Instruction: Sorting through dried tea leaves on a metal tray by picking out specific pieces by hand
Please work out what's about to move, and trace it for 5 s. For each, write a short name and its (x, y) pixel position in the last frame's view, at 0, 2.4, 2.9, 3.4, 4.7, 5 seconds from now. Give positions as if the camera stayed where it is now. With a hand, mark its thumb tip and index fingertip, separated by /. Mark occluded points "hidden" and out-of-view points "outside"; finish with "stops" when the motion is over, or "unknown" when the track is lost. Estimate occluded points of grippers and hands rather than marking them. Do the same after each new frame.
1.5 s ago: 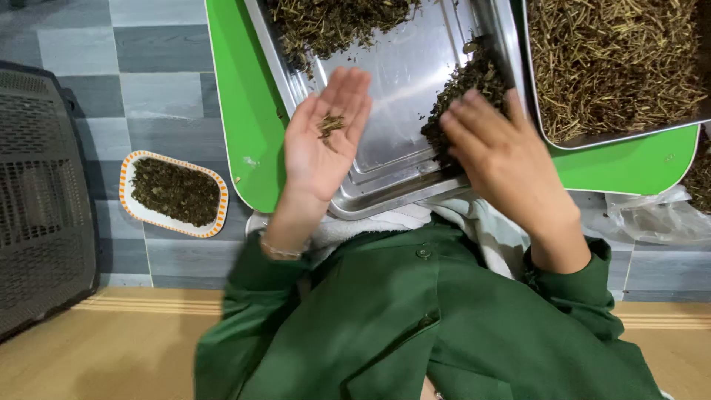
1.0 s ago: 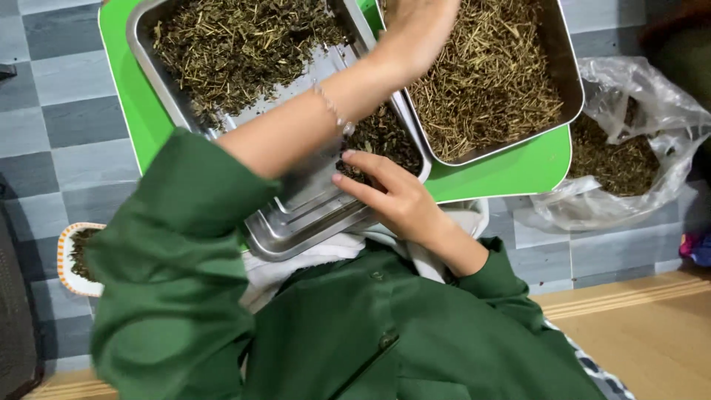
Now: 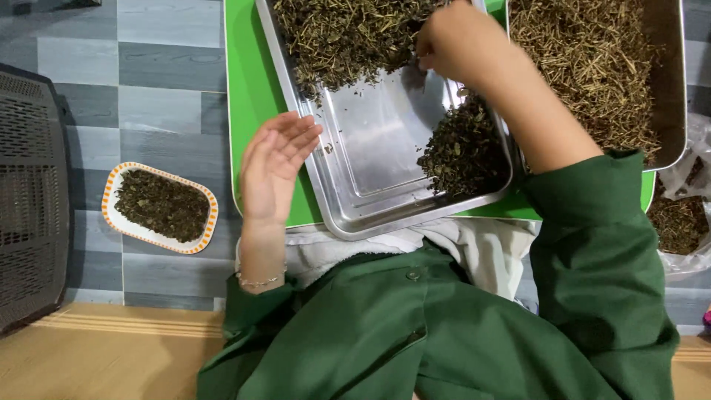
small clump of dried tea leaves: hidden hidden (388, 91) (361, 145) (367, 142) (368, 144)
left hand: (277, 135)/(296, 118) (301, 144)/(319, 130) (295, 142)/(315, 130) (323, 138)/(318, 121) (354, 152)/(353, 143) (354, 147)/(359, 132)

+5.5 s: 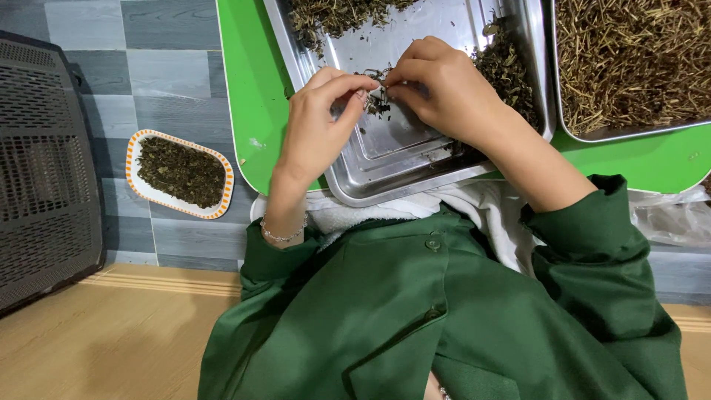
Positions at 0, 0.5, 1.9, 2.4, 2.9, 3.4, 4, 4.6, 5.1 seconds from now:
small bunch of tea stems: hidden hidden (327, 75) (361, 92) (349, 83) (367, 89) (331, 107) (329, 110) (379, 65)
left hand: (363, 92)/(378, 83) (339, 90)/(356, 52) (298, 58)/(329, 37) (340, 60)/(378, 46) (329, 55)/(364, 40) (348, 71)/(374, 55) (316, 90)/(332, 75) (314, 88)/(330, 82) (353, 45)/(380, 30)
right hand: (391, 92)/(386, 84) (393, 74)/(385, 64) (392, 81)/(400, 79) (381, 80)/(375, 77) (409, 82)/(411, 74) (406, 95)/(400, 91) (387, 92)/(386, 83) (389, 107)/(384, 97) (441, 90)/(441, 75)

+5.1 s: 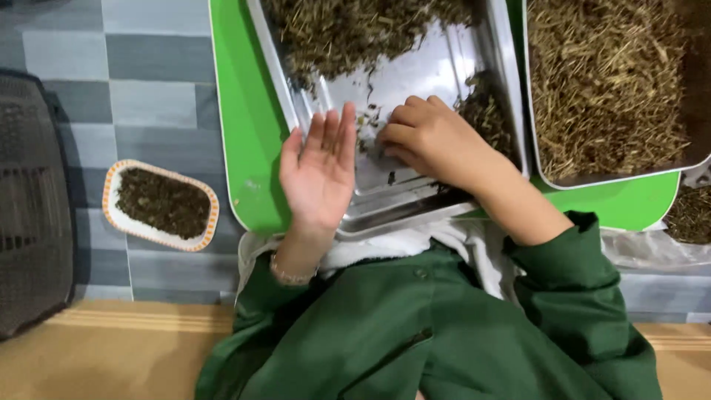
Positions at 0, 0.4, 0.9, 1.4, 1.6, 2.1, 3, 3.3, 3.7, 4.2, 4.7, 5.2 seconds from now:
small bunch of tea stems: (328, 146) (319, 158) (288, 174) (287, 174) (301, 174) (292, 171) (307, 174) (270, 178) (267, 181) (275, 179) (275, 179) (297, 171)
left hand: (300, 133)/(321, 118) (291, 145)/(313, 129) (257, 165)/(276, 147) (256, 166)/(278, 147) (279, 159)/(308, 135) (264, 160)/(283, 138) (279, 157)/(308, 134) (232, 180)/(250, 148) (229, 183)/(247, 153) (236, 179)/(255, 152) (237, 177)/(257, 150) (267, 154)/(306, 141)
right hand: (386, 152)/(383, 140) (359, 160)/(368, 155) (338, 171)/(334, 163) (346, 153)/(341, 153) (321, 183)/(319, 174) (322, 159)/(329, 156) (326, 148)/(315, 149) (325, 150)/(315, 139) (326, 152)/(328, 144) (322, 121)/(313, 109) (315, 126)/(317, 128) (297, 170)/(286, 162)

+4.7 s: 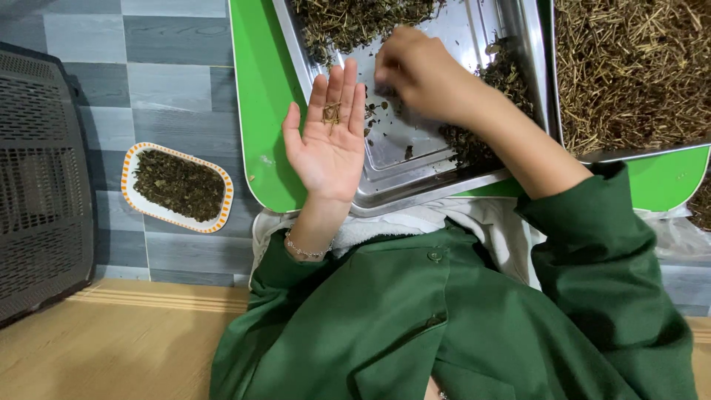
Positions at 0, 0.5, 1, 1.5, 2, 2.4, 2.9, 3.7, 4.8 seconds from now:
small bunch of tea stems: (331, 114) (353, 114) (353, 112) (367, 128) (369, 135) (370, 137) hidden hidden hidden
left hand: (295, 104)/(323, 79) (328, 88)/(369, 84) (327, 92)/(365, 75) (373, 103)/(383, 85) (382, 111)/(384, 102) (385, 110)/(389, 104) (387, 115)/(393, 102) (405, 131)/(410, 126) (342, 108)/(356, 118)
right hand: (382, 72)/(384, 74) (358, 107)/(349, 97) (391, 70)/(395, 52) (389, 91)/(399, 83) (386, 111)/(396, 105) (405, 93)/(403, 99) (419, 86)/(423, 64) (415, 103)/(416, 114) (441, 96)/(446, 87)

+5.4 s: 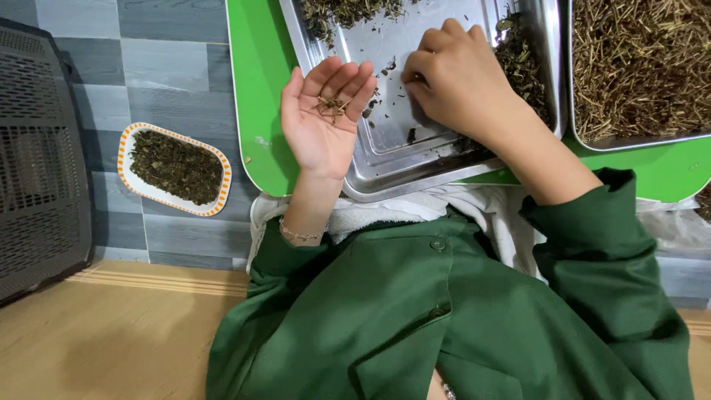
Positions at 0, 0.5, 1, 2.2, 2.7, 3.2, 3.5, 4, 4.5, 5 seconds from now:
small bunch of tea stems: (331, 107) (332, 108) (335, 107) (367, 111) (367, 112) (368, 114) (367, 114) (367, 114) (365, 105) (332, 104)
left hand: (297, 75)/(338, 64) (299, 74)/(340, 66) (300, 73)/(344, 67) (359, 73)/(396, 64) (360, 73)/(397, 65) (360, 74)/(398, 65) (360, 74)/(397, 65) (360, 75)/(399, 64) (351, 72)/(381, 66) (309, 66)/(313, 79)
right hand: (409, 80)/(411, 73) (390, 79)/(397, 75) (407, 85)/(404, 72) (401, 91)/(402, 71) (398, 89)/(408, 74) (402, 80)/(410, 69) (405, 74)/(408, 67) (403, 95)/(393, 78) (393, 72)/(376, 61) (375, 95)/(373, 87)

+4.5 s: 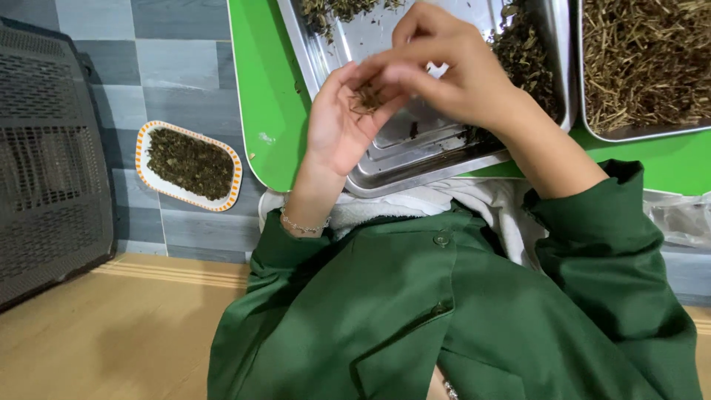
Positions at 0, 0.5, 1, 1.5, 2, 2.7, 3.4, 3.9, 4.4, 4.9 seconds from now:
small bunch of tea stems: (364, 100) (332, 99) (331, 99) (328, 100) (334, 100) (299, 77) (304, 83) (308, 85) (305, 82) hidden
small clump of dried tea leaves: (373, 94) (373, 94) (373, 94) (373, 94) (373, 94) (386, 90) (472, 77) hidden hidden hidden
left hand: (349, 66)/(380, 59) (309, 62)/(311, 74) (307, 65)/(313, 66) (307, 65)/(312, 64) (310, 61)/(330, 52) (278, 43)/(309, 17) (285, 51)/(316, 30) (286, 53)/(316, 31) (287, 49)/(314, 30) outside
right hand: (388, 65)/(371, 55) (375, 89)/(372, 81) (381, 86)/(388, 81) (382, 94)/(375, 89) (390, 68)/(390, 68) (361, 139)/(349, 77) (445, 94)/(439, 50) (397, 180)/(428, 132) (390, 166)/(411, 82) (397, 168)/(407, 126)

